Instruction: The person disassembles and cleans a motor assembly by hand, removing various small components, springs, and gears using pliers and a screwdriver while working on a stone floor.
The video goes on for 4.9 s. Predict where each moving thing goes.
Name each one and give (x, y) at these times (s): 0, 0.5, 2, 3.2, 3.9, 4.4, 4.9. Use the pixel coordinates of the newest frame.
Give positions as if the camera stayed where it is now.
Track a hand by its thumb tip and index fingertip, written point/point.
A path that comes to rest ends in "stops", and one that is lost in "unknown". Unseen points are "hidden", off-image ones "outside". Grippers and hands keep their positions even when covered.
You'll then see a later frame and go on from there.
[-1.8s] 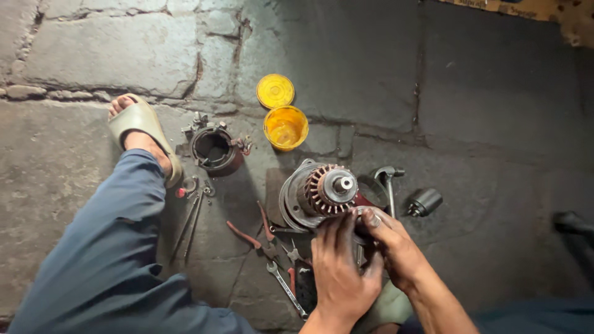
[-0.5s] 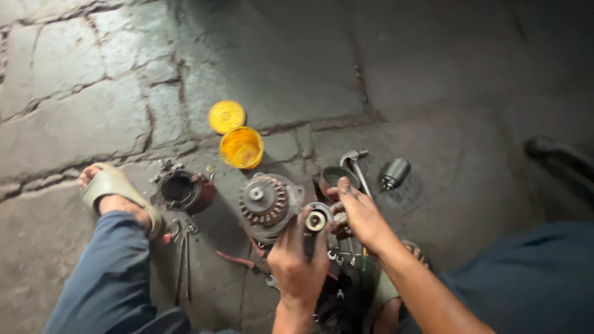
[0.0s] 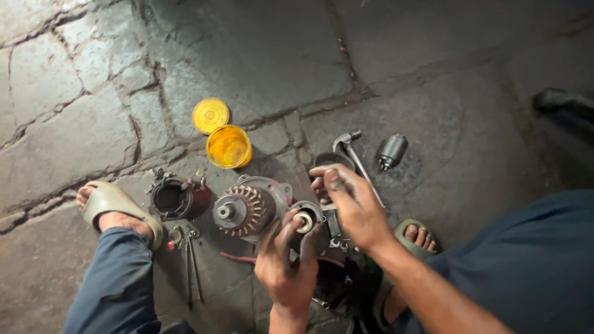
black cleaning rag: (338, 283) (338, 283) (338, 283) (338, 283) (338, 283) (311, 279) (321, 284)
left hand: (308, 229)/(295, 217) (204, 310)/(193, 274) outside outside outside outside (57, 183)/(41, 202)
right hand: (331, 172)/(311, 177) (300, 201)/(278, 190) (251, 282)/(252, 272) (257, 275)/(255, 267) (267, 268)/(273, 257) (283, 255)/(296, 244) (348, 270)/(337, 273)

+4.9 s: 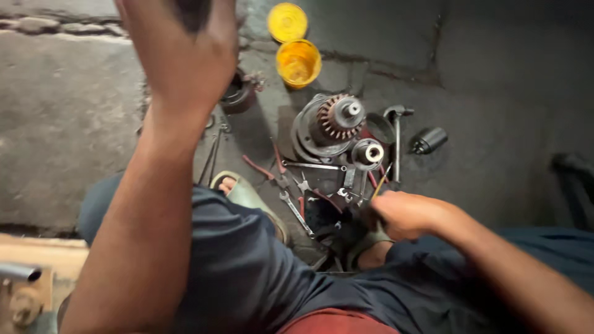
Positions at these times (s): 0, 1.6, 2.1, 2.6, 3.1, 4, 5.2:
black cleaning rag: (355, 227) hidden hidden hidden (586, 245) (502, 248) (462, 284)
small metal coil spring: hidden hidden hidden hidden (526, 234) (471, 218) hidden
left hand: outside/(209, 3) (421, 187)/(421, 174) (431, 187)/(429, 177) (498, 269)/(528, 243) (493, 247)/(525, 227) (448, 217)/(487, 202) (460, 260)/(495, 246)
right hand: (400, 229)/(382, 226) (460, 244)/(457, 220) unknown

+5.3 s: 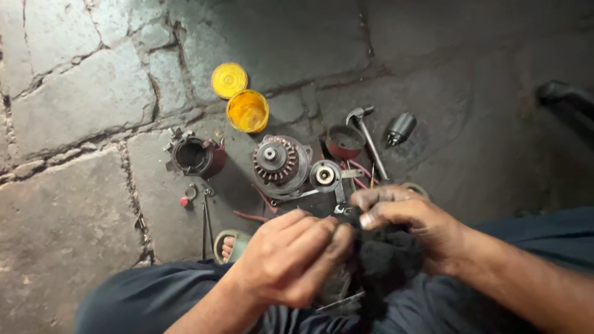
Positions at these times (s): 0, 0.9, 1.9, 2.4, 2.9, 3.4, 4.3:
black cleaning rag: (388, 262) (394, 252) (375, 259) (365, 274) (375, 274) (380, 296) (348, 260)
small metal coil spring: hidden (327, 205) (331, 237) (324, 241) (341, 264) (330, 258) (308, 247)
left hand: (336, 246)/(346, 223) (317, 224)/(315, 204) (316, 252)/(327, 236) (317, 242)/(321, 234) (315, 278)/(331, 260) (330, 275)/(327, 264) (285, 235)/(291, 228)
right hand: (370, 219)/(363, 209) (393, 238)/(381, 221) (350, 252)/(351, 242) (337, 263)/(335, 255) (353, 247)/(360, 248) (352, 295)/(356, 283) (367, 282)/(353, 247)

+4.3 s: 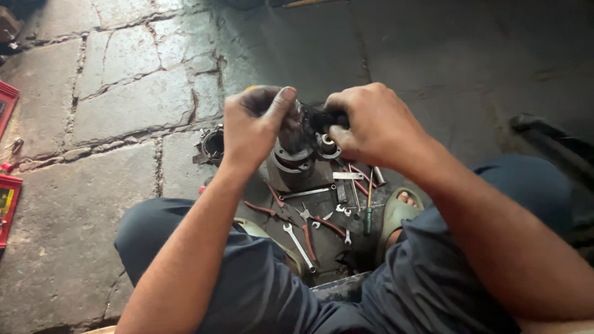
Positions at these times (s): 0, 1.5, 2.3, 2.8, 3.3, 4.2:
black cleaning rag: (325, 119) (347, 110) (347, 137) (344, 140) (343, 133) (342, 143)
small metal coil spring: (303, 111) (316, 105) (316, 99) (309, 102) stops
left hand: (291, 92)/(294, 101) (301, 100)/(308, 120) (315, 107)/(307, 99) (311, 110)/(312, 101) (307, 110)/(316, 106) (302, 106)/(305, 98)
right hand: (336, 132)/(328, 113) (346, 97)/(335, 88) (326, 101)/(320, 99) (321, 109)/(317, 104) (324, 100)/(317, 89) (324, 110)/(319, 110)

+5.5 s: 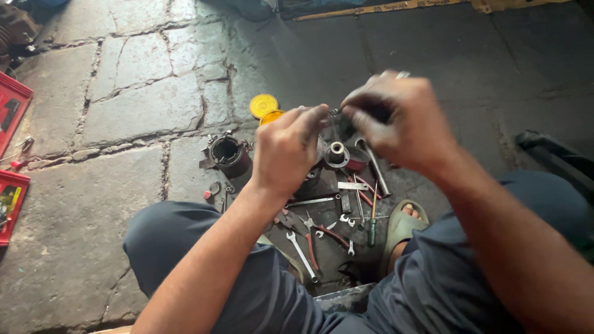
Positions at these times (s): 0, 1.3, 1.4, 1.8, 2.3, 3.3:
black cleaning rag: (376, 113) (339, 156) (354, 145) (376, 152) (345, 174) (361, 187)
small metal coil spring: (333, 112) (325, 115) (330, 115) (348, 124) (328, 115) (326, 114)
left hand: (317, 124)/(324, 106) (310, 121)/(316, 106) (312, 125)/(320, 107) (327, 135)/(339, 117) (314, 120)/(316, 107) (309, 126)/(313, 107)
right hand: (349, 114)/(346, 105) (330, 148)/(327, 139) (345, 136)/(342, 128) (352, 122)/(341, 120) (327, 148)/(322, 147) (343, 142)/(339, 129)

